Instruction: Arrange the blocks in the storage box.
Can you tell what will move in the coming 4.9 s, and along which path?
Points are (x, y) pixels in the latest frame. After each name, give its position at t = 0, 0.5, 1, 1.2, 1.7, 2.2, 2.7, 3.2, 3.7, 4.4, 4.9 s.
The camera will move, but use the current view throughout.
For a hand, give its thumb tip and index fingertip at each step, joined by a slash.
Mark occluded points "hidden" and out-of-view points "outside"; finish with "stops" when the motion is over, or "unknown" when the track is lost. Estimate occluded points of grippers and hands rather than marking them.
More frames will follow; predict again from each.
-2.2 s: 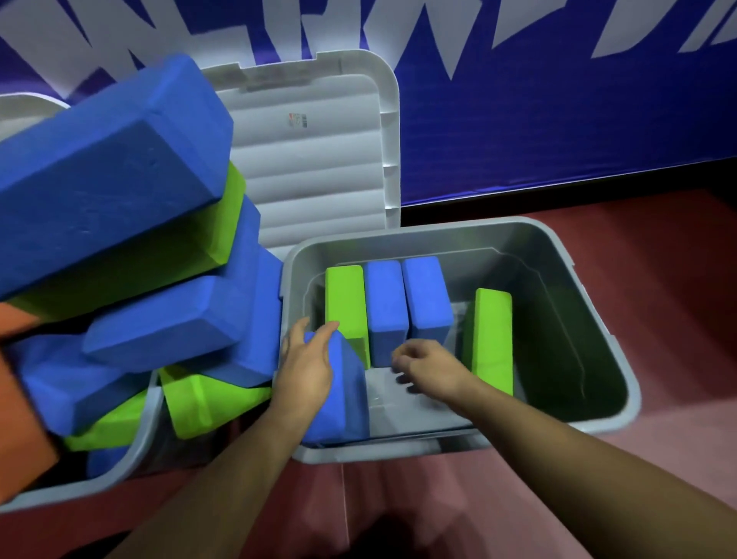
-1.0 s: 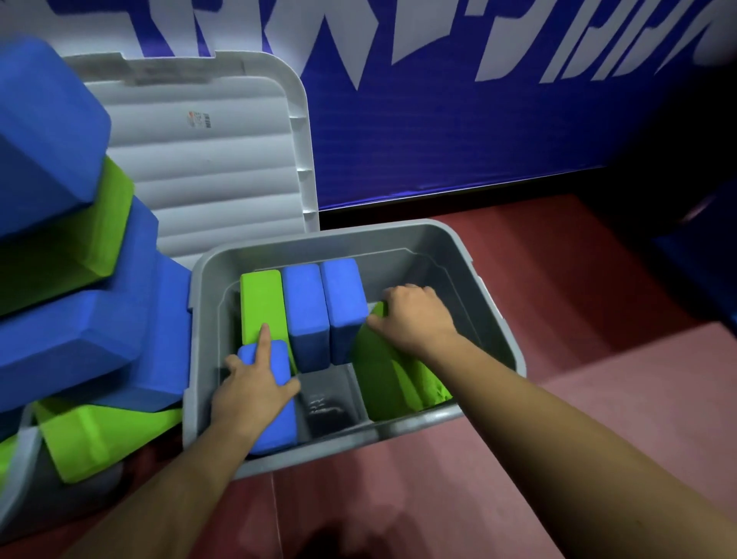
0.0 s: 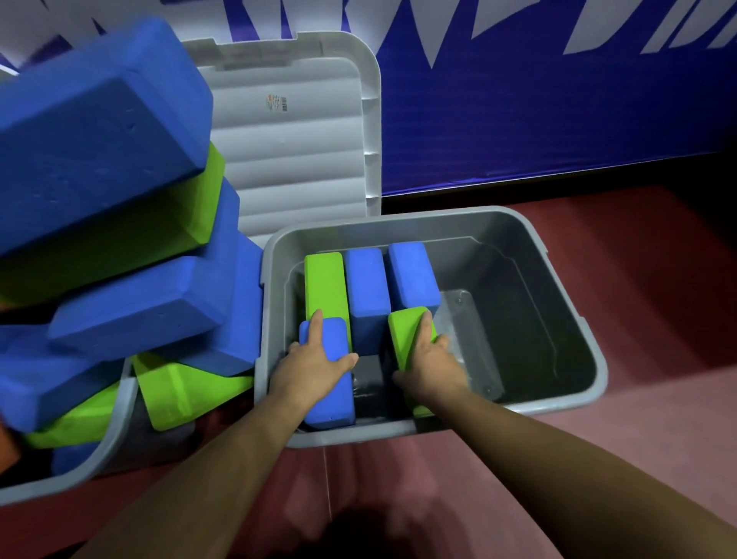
green foam block: (412, 352) (401, 356) (393, 347) (381, 354) (371, 367) (374, 369) (370, 363) stops
blue foam block: (98, 133) (98, 133) (98, 133) (98, 133) (98, 133) (98, 133) (98, 133) (127, 89) (409, 170) (455, 284) (442, 324)
left hand: (354, 352)/(316, 307) (345, 355)/(322, 304) (322, 318)/(334, 298) (320, 325)/(314, 303) (340, 344)/(330, 319) (319, 337)/(312, 319) outside outside (293, 221)/(284, 200) (351, 412)/(347, 375) (347, 431)/(340, 401)
right hand: (393, 373)/(432, 310) (394, 359)/(433, 304) (398, 344)/(428, 277) (366, 358)/(412, 296) (371, 369)/(388, 361) (381, 341)/(402, 337) (200, 6)/(241, 72) (116, 3)/(208, 23) (455, 162)/(488, 60) (444, 318)/(476, 260) (437, 367)/(462, 307)

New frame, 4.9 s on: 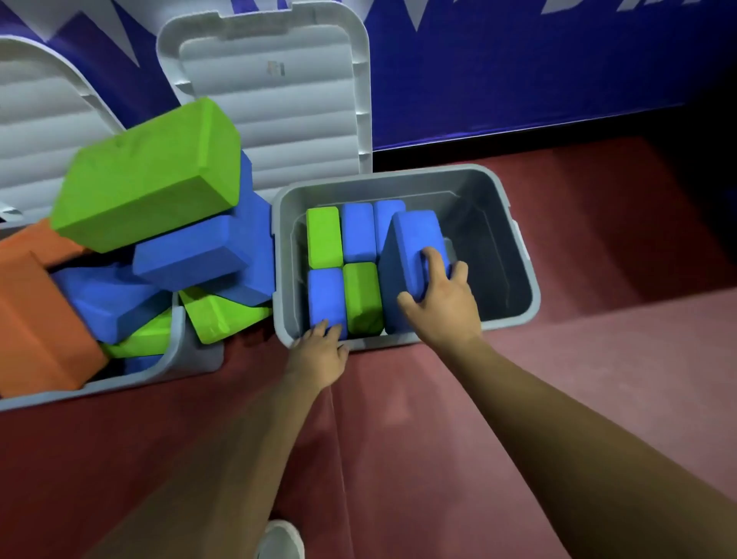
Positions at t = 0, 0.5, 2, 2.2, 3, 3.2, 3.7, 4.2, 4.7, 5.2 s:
blue foam block: (412, 265) (403, 297) stops
green foam block: (150, 175) (150, 175) (292, 152) (316, 156) (507, 160) (497, 164) (469, 203) (457, 222) (461, 211) (461, 211)
blue foam block: (198, 242) (198, 242) (211, 199) (216, 190) (450, 190) (457, 198) (435, 221) (426, 222) (427, 215) (427, 215)
blue foam block: (251, 267) (251, 267) (251, 267) (251, 267) (251, 267) (251, 267) (251, 267) (251, 267) (251, 267) (221, 224)
green foam block: (219, 316) (219, 316) (219, 316) (219, 316) (219, 316) (219, 316) (219, 316) (219, 316) (219, 316) (208, 291)
left hand: (344, 342)/(338, 323) (354, 327)/(354, 303) (216, 214)/(191, 230) (227, 222)/(181, 207) (458, 151)/(417, 163) (464, 163)/(427, 169) (432, 213)/(411, 195) (424, 233)/(418, 211) (313, 155)/(315, 145) (170, 216)/(150, 213)
right hand: (404, 294)/(424, 252) (387, 315)/(400, 297) (280, 215)/(331, 201) (313, 211)/(364, 201) (499, 191)/(533, 171) (487, 187)/(515, 165) (471, 222)/(485, 214) (462, 246)/(471, 233) (398, 172)/(407, 171) (184, 234)/(224, 223)

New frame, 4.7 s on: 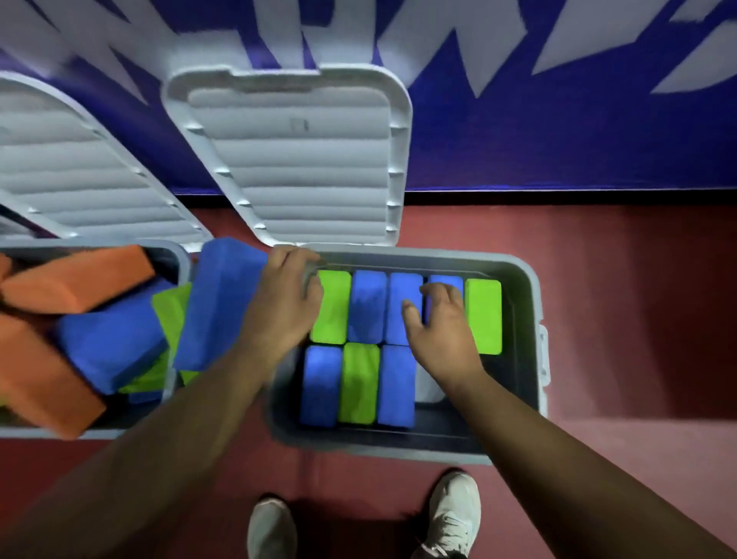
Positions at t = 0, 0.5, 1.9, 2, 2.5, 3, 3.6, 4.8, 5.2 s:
blue foam block: (221, 305) (230, 299) (347, 303) (403, 311) (545, 413) (528, 435) (480, 400) (483, 386) (488, 380)
green foam block: (173, 317) (162, 357) (238, 344) (288, 359) (441, 360) (457, 394) (439, 392) (445, 382) (445, 382)
left hand: (311, 281)/(316, 261) (160, 298)/(144, 283) (248, 341)/(211, 333) (277, 363)/(245, 357) (457, 422)/(403, 384) (477, 451)/(431, 417) (452, 418)/(416, 397) (461, 407)/(444, 349) (461, 365)/(446, 324)
right hand: (407, 305)/(421, 293) (169, 331)/(217, 307) (387, 346)/(407, 343) (455, 350)/(478, 345) (589, 408)/(642, 364) (535, 413)/(583, 383) (500, 395)/(502, 383) (500, 379)/(499, 363) (490, 347)/(500, 323)

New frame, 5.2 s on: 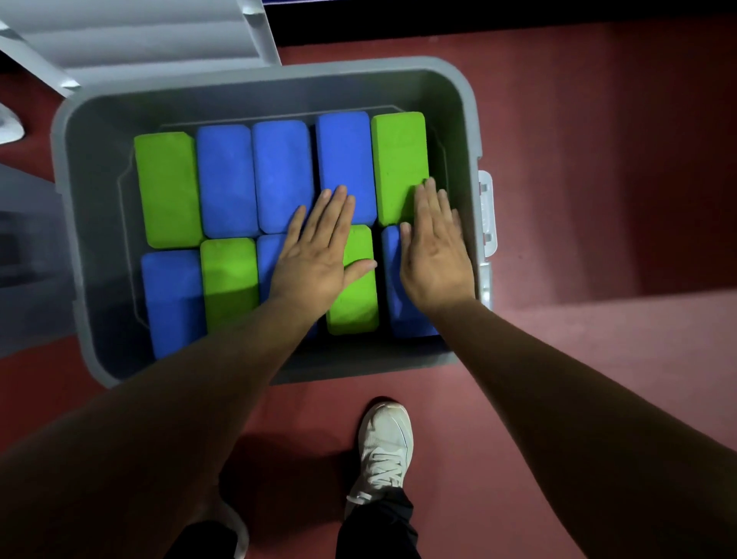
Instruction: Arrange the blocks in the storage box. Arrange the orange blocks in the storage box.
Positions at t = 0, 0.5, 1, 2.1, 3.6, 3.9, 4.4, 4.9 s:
left hand: (370, 256)/(346, 200) (285, 253)/(260, 198) (290, 268)/(274, 208) (208, 275)/(159, 192) outside outside outside outside
right hand: (406, 225)/(423, 190) (369, 224)/(404, 184) (325, 224)/(349, 176) (237, 270)/(235, 197) outside outside outside outside

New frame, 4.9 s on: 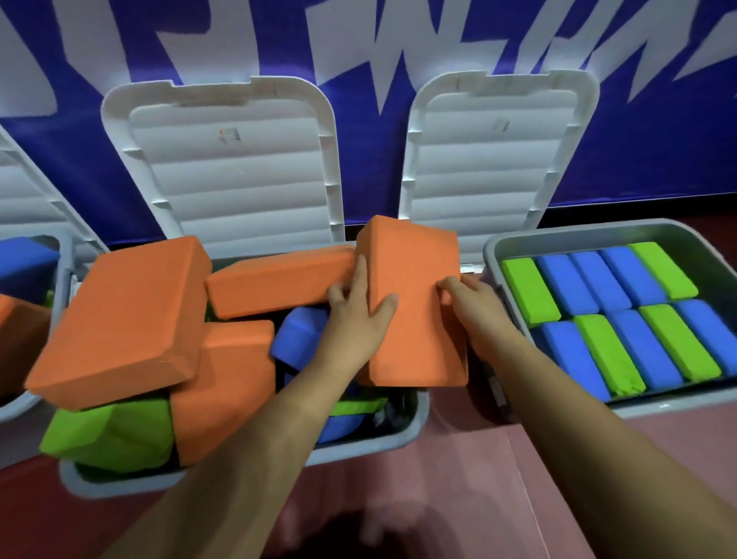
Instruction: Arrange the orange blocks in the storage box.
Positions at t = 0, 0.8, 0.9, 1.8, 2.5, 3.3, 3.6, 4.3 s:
orange foam block: (412, 302) (469, 309) (460, 299) (471, 330) stops
orange foam block: (124, 320) (124, 320) (124, 320) (124, 320) (160, 289) (129, 248) (291, 191) (509, 244)
orange foam block: (282, 281) (282, 281) (282, 281) (282, 281) (282, 281) (307, 234) (430, 239) (491, 320)
left hand: (394, 293)/(358, 253) (403, 293)/(391, 290) (394, 300)/(386, 299) (245, 274)/(247, 257) (98, 263)/(70, 252) (69, 272)/(56, 253) (222, 207)/(222, 208) (421, 196)/(407, 211)
right hand: (439, 278)/(436, 292) (520, 278)/(537, 281) (527, 275)/(551, 279) (322, 265)/(337, 251) (197, 286)/(199, 298) (327, 224)/(359, 226) (496, 229)/(518, 232) (585, 296)/(568, 297)

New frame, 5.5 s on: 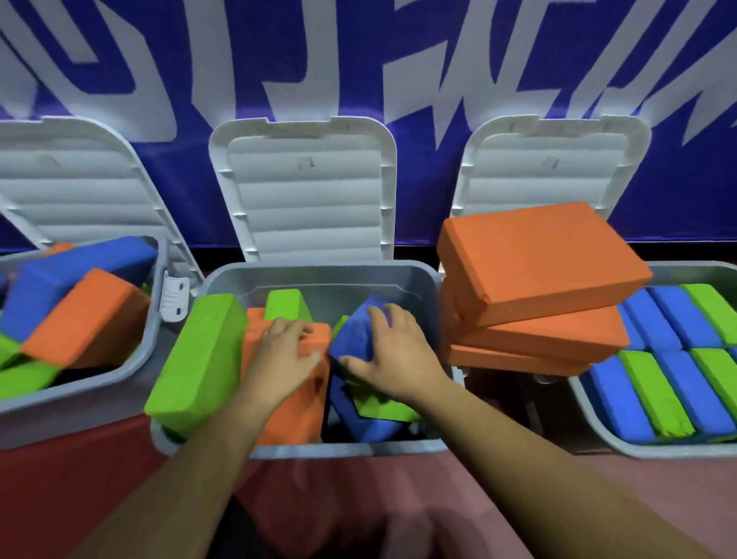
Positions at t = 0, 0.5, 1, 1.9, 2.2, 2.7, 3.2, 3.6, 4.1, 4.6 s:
orange foam block: (290, 386) (294, 388) (288, 361) (360, 176) (379, 155) (515, 162) (543, 172) (564, 164) (564, 164) hidden
blue foam block: (359, 337) (373, 335) (354, 286) (534, 202) (550, 194) (517, 240) stops
green foam block: (382, 403) (382, 403) (382, 403) (382, 403) (382, 403) (382, 403) (382, 403) (382, 403) (363, 356) (374, 354)
blue foam block: (363, 421) (363, 421) (363, 421) (363, 421) (363, 421) (363, 421) (363, 421) (363, 421) (363, 421) (348, 383)
left hand: (316, 353)/(310, 335) (302, 370)/(292, 328) (301, 336)/(281, 297) (287, 87)/(272, 129) (315, 49)/(298, 91) (463, 15)/(430, 74) (518, 110)/(478, 112) (319, 231)/(311, 238) (309, 357)/(299, 362) (343, 362)/(360, 399)
right hand: (342, 355)/(369, 314) (367, 380)/(384, 325) (355, 337)/(382, 279) (586, 281)/(566, 207) (584, 273)/(563, 218) (705, 120)/(708, 133) (699, 111)/(728, 94) (383, 220)/(393, 202) (354, 406)/(388, 367) (369, 389)/(398, 373)

